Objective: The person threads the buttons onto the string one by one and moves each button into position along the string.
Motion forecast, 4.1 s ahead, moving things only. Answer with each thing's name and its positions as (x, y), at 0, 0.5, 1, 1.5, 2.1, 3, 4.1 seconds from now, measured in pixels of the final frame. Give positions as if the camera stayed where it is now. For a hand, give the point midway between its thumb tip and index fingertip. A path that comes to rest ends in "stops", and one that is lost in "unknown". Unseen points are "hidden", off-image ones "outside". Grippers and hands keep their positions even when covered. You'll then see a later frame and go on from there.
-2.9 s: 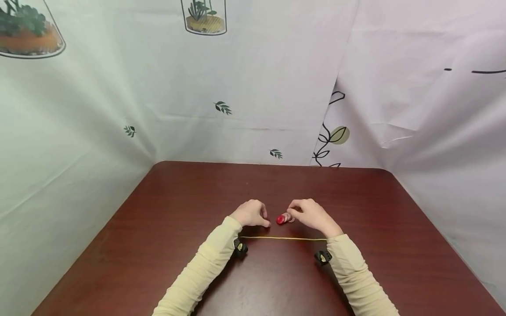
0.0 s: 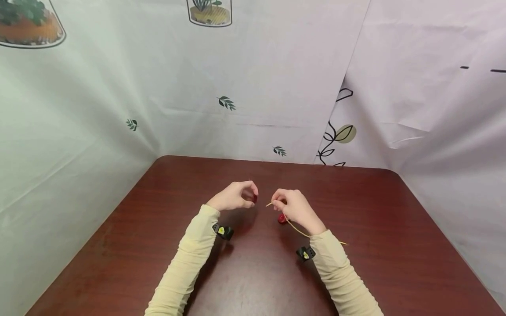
dark red button: (255, 198) (259, 199) (260, 199) (261, 199) (261, 200) (262, 201) (268, 201)

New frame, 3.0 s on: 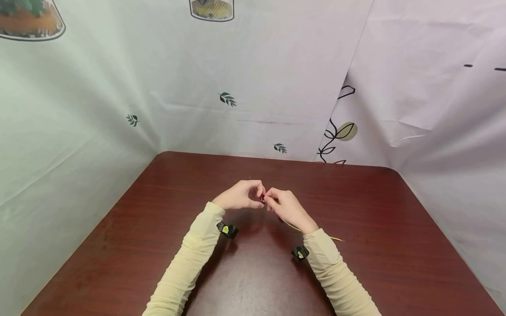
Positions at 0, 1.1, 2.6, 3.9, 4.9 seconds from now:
yellow string: (296, 228) (297, 229) (293, 209) (280, 213) (285, 216)
dark red button: (263, 198) (268, 198) (293, 208) (312, 215) (315, 222)
left hand: (257, 204) (261, 204) (243, 207) (231, 210) (230, 211)
right hand: (261, 202) (268, 201) (293, 211) (311, 220) (317, 225)

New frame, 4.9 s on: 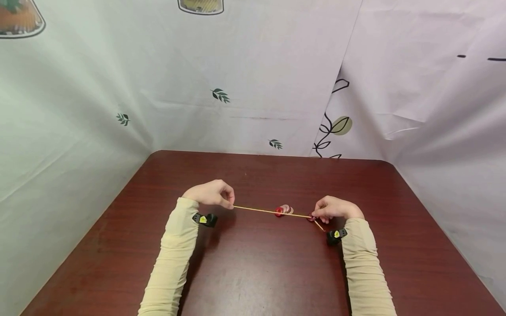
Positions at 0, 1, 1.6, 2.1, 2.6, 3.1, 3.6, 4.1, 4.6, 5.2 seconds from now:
yellow string: (281, 213) (286, 217) (287, 218) (286, 218) (285, 218) (287, 220) stops
left hand: (226, 209) (245, 205) (255, 198) (260, 198) (260, 199) (262, 199) (273, 205) (279, 224) (277, 224) (278, 217)
right hand: (314, 221) (305, 202) (273, 189) (260, 194) (261, 198) (268, 200) (276, 198) (282, 198) stops

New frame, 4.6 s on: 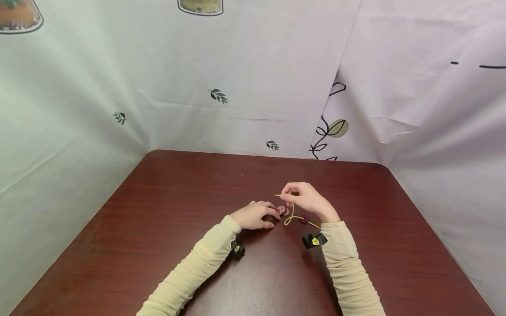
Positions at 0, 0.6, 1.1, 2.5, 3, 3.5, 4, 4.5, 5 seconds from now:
bright red button: (276, 212) (275, 211) (275, 210) (265, 198) (264, 196) (264, 195) (264, 194) (266, 195) (268, 197)
left hand: (273, 225) (274, 217) (275, 215) (266, 203) stops

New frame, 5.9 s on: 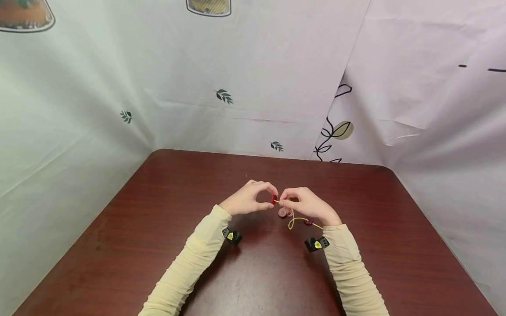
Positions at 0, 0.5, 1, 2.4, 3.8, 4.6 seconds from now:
yellow string: (289, 226) (289, 226) (288, 224) (288, 224) (287, 213) (288, 212)
bright red button: (274, 199) (275, 201) (275, 200) (278, 199) (283, 191) (285, 191)
left hand: (272, 203) (273, 203) (272, 204) (272, 202) (263, 193) (270, 198)
right hand: (278, 207) (275, 207) (274, 205) (274, 202) (282, 193) (283, 193)

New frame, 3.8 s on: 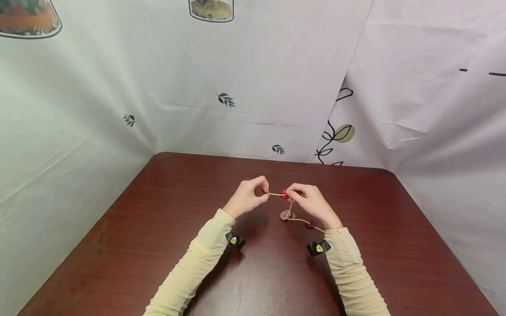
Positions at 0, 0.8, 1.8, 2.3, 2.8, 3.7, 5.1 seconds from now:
yellow string: (289, 216) (290, 215) (290, 214) (289, 215) (289, 213) (296, 205) (290, 212)
bright red button: (285, 194) (287, 194) (286, 193) (286, 194) (290, 194) (295, 201) (308, 220)
left hand: (265, 196) (272, 201) (272, 200) (271, 205) (267, 204) (251, 203) (243, 202)
right hand: (283, 196) (285, 196) (285, 196) (286, 195) (289, 195) (295, 202) (309, 219)

